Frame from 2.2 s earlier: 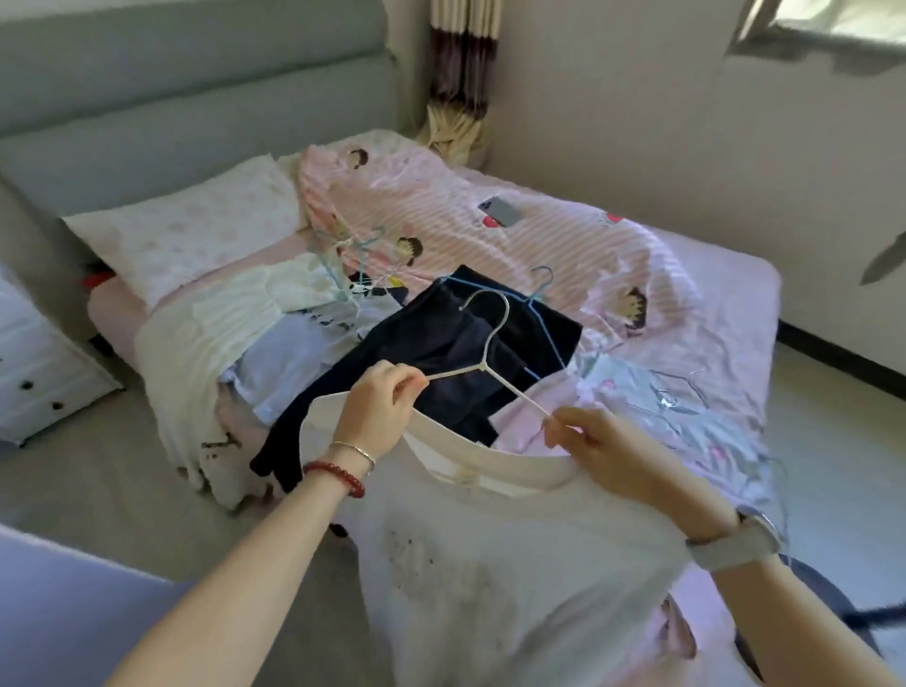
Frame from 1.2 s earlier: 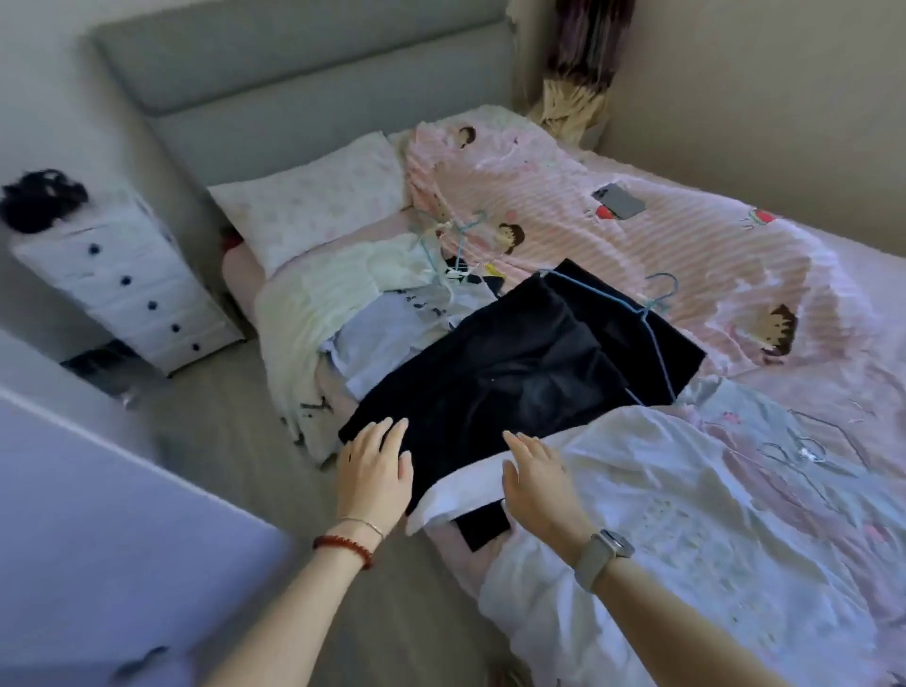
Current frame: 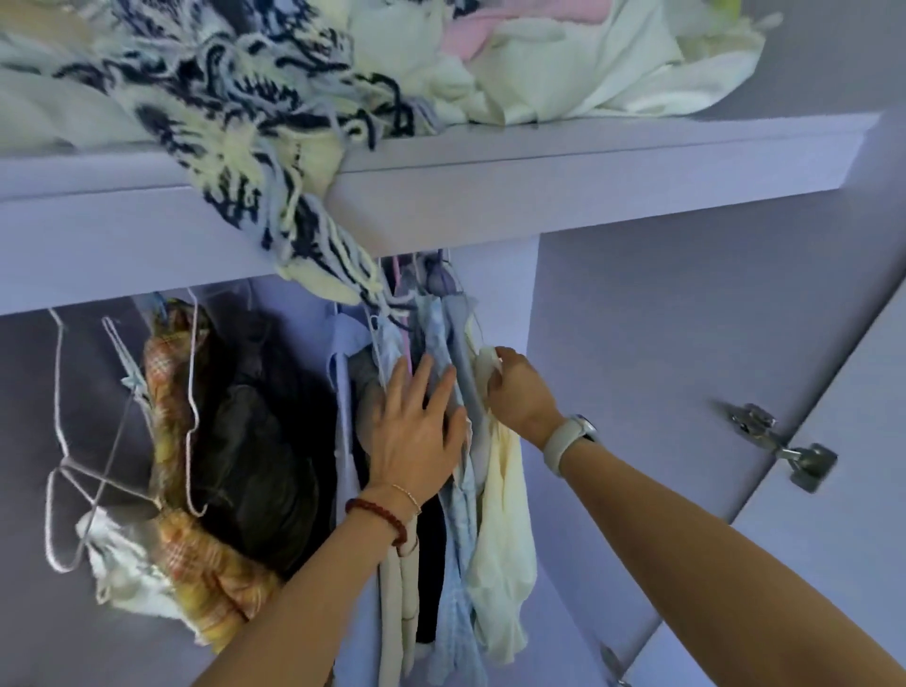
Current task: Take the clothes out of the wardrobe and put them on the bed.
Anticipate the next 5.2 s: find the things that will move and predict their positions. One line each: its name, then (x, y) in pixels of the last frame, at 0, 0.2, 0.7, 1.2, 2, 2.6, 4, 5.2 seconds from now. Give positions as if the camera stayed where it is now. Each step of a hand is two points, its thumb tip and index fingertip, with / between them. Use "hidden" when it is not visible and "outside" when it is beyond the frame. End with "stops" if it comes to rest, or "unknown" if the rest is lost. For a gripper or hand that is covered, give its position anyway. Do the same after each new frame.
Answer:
cream dress with black bows on hanger: (503, 510) (506, 487) (550, 511) outside hidden hidden outside outside
left hand: (456, 406)/(446, 375) (468, 405)/(460, 374) (476, 416)/(466, 382) (774, 660)/(754, 626) unknown
right hand: (492, 368)/(491, 358) (504, 335)/(510, 344) (612, 454)/(604, 473) outside unknown

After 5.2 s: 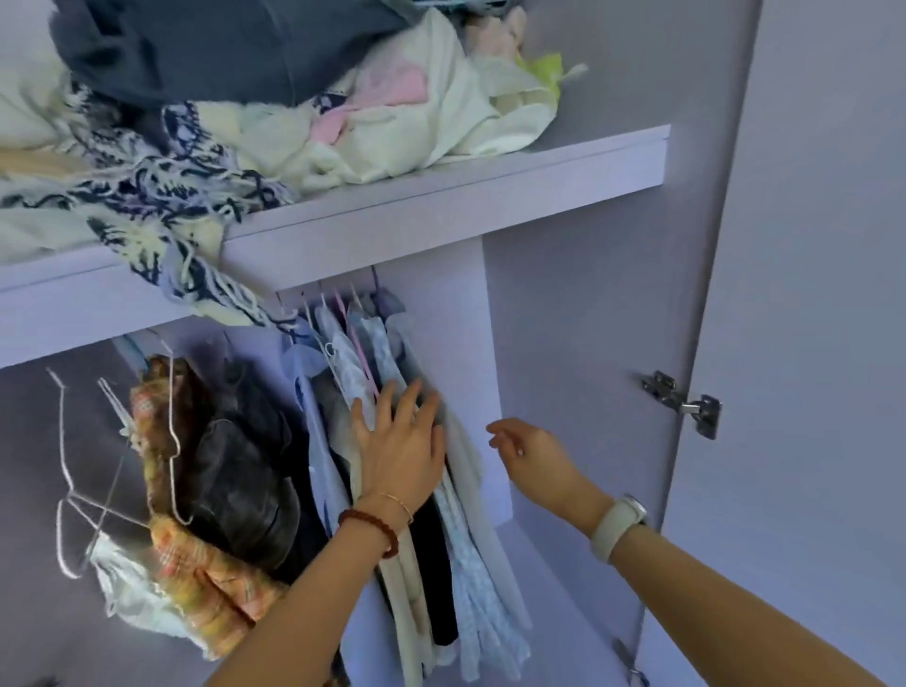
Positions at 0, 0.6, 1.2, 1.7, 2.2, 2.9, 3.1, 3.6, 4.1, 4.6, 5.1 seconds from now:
grey lettered sweater on purple hanger: (467, 475) (430, 436) (485, 468) outside hidden hidden hidden hidden hidden hidden hidden
blue gingham dress on hanger: (460, 538) (460, 538) (460, 538) (460, 538) (460, 538) (460, 538) (460, 538) (460, 538) (460, 538) (460, 538) (454, 462)
left hand: (431, 423)/(428, 403) (379, 430)/(379, 407) (417, 448)/(411, 417) (733, 616)/(724, 616) unknown
right hand: (502, 435)/(488, 430) (421, 365)/(434, 377) (515, 421)/(524, 447) outside unknown

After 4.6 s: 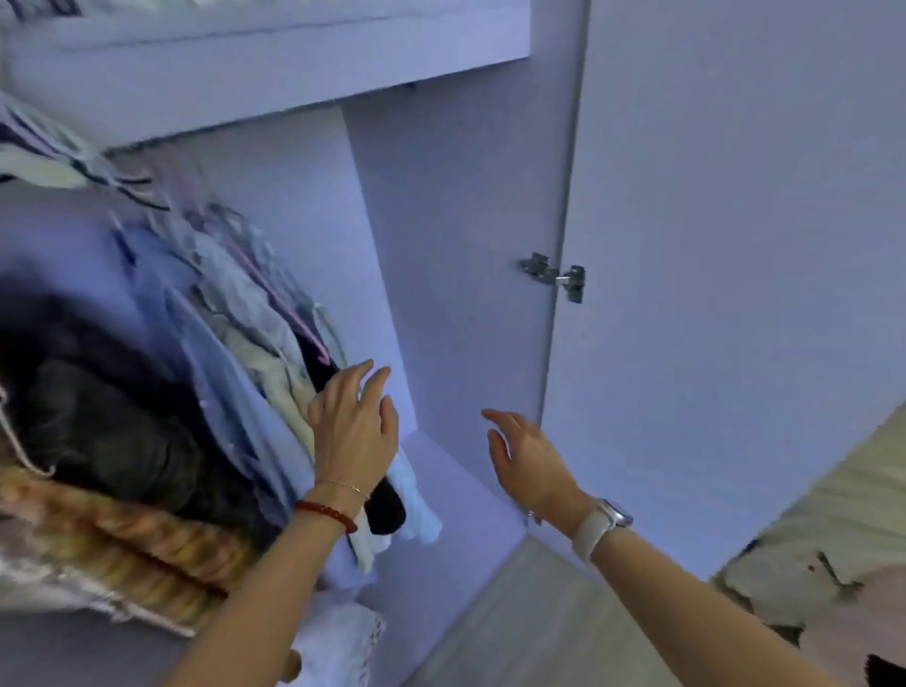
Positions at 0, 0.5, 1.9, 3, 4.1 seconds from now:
blue gingham dress on hanger: (333, 347) (317, 354) outside outside outside
left hand: (385, 396)/(386, 377) (289, 354)/(285, 333) outside outside outside
right hand: (490, 432)/(481, 413) (291, 289)/(298, 302) outside outside outside

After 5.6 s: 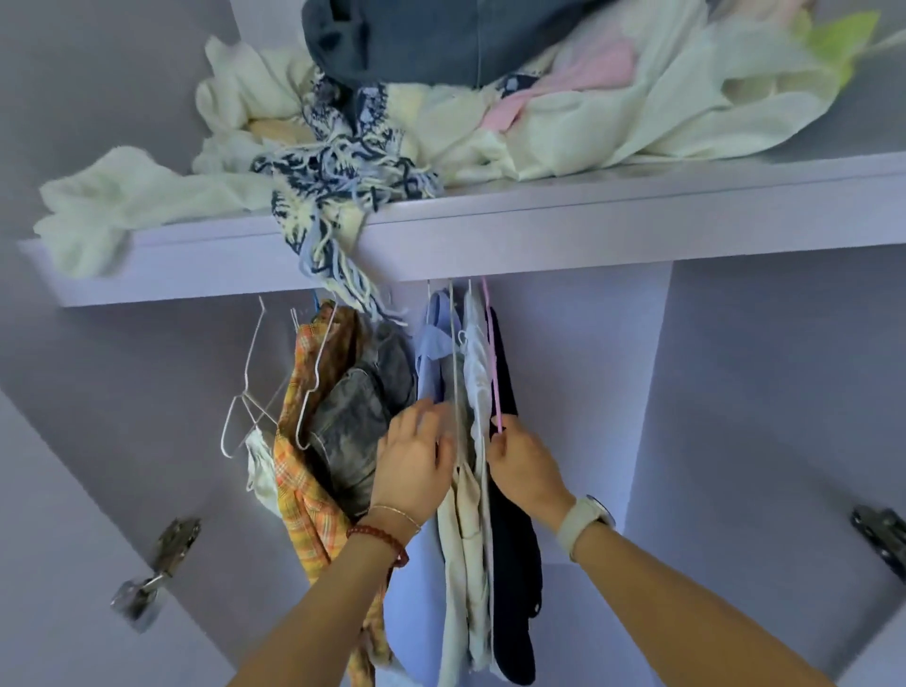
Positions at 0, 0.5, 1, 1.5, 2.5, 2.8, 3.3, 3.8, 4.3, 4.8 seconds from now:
black trousers on pink hanger: (515, 545) (562, 518) (558, 490) outside hidden hidden hidden hidden hidden hidden
left hand: (448, 433)/(444, 410) (532, 421)/(527, 402) (499, 428)/(496, 388) (566, 536)/(569, 500) unknown
right hand: (498, 433)/(496, 428) (569, 374)/(554, 376) (607, 414)/(586, 417) outside unknown

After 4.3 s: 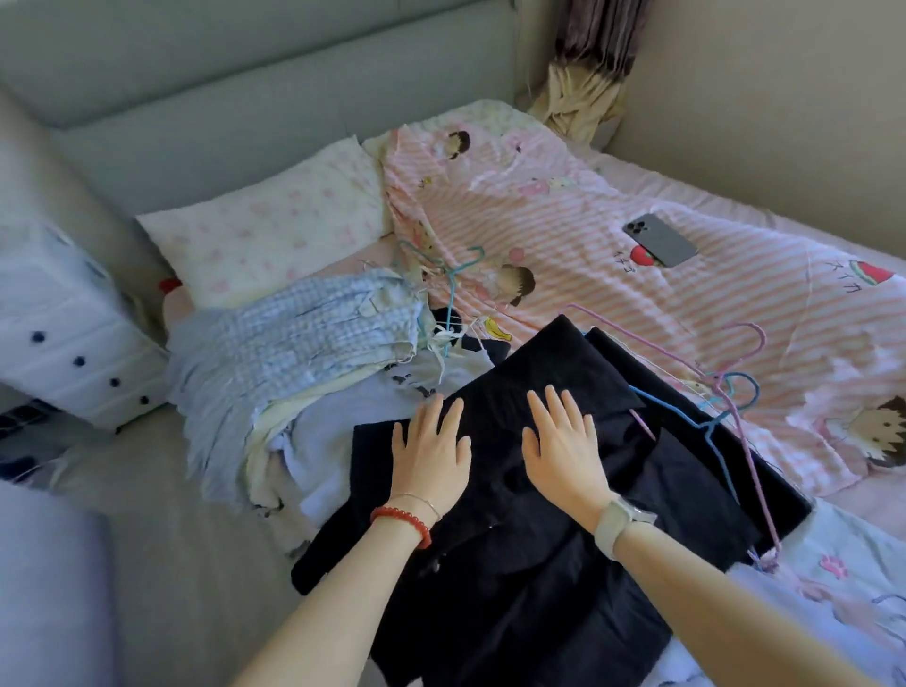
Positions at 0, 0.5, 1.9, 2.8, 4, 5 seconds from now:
left hand: (462, 429)/(455, 389) outside unknown
right hand: (526, 423)/(534, 383) outside unknown

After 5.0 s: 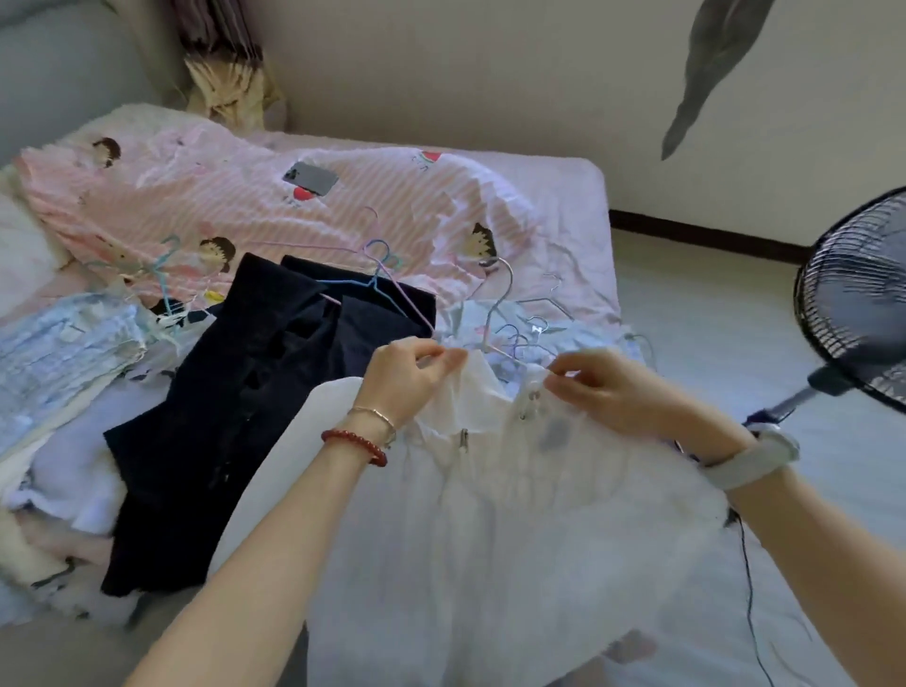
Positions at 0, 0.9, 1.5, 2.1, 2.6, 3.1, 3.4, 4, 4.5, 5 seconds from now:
white long-sleeved blouse on hanger: (481, 531) (495, 432) (408, 518) stops
left hand: (464, 350)/(453, 356) (458, 403)/(453, 382) outside unknown
right hand: (543, 373)/(548, 397) (522, 410)/(524, 395) outside unknown

